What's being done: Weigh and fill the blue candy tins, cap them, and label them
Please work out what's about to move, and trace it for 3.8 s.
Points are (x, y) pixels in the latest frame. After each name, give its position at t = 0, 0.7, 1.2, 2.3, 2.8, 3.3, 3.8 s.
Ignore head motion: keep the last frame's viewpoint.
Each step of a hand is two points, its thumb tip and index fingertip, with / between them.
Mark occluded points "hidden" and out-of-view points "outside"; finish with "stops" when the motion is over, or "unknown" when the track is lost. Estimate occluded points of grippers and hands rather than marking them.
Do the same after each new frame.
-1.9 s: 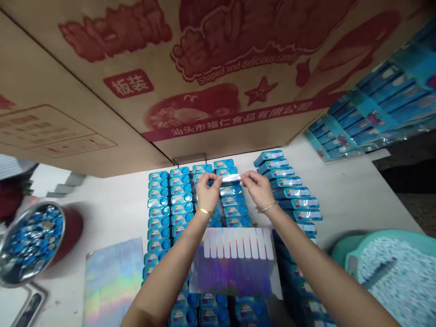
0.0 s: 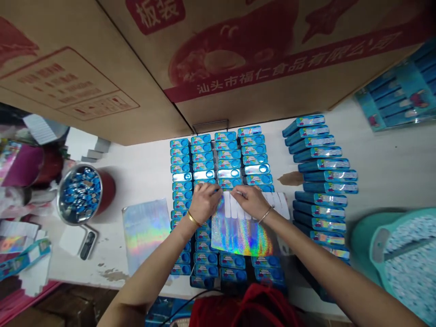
holographic label strip: (227, 203) (228, 184) (256, 138) (253, 135) (252, 141) stops
left hand: (221, 196)/(225, 194) (221, 179)/(216, 183) (248, 138)/(246, 141) (247, 137)/(241, 128) (215, 190)/(214, 190) (211, 202)/(214, 198) (210, 201)/(213, 197)
right hand: (231, 192)/(233, 199) (238, 187)/(234, 186) (267, 135)/(268, 144) (266, 144)/(259, 135) (236, 181)/(234, 178) (218, 191)/(218, 197) (216, 195)/(217, 199)

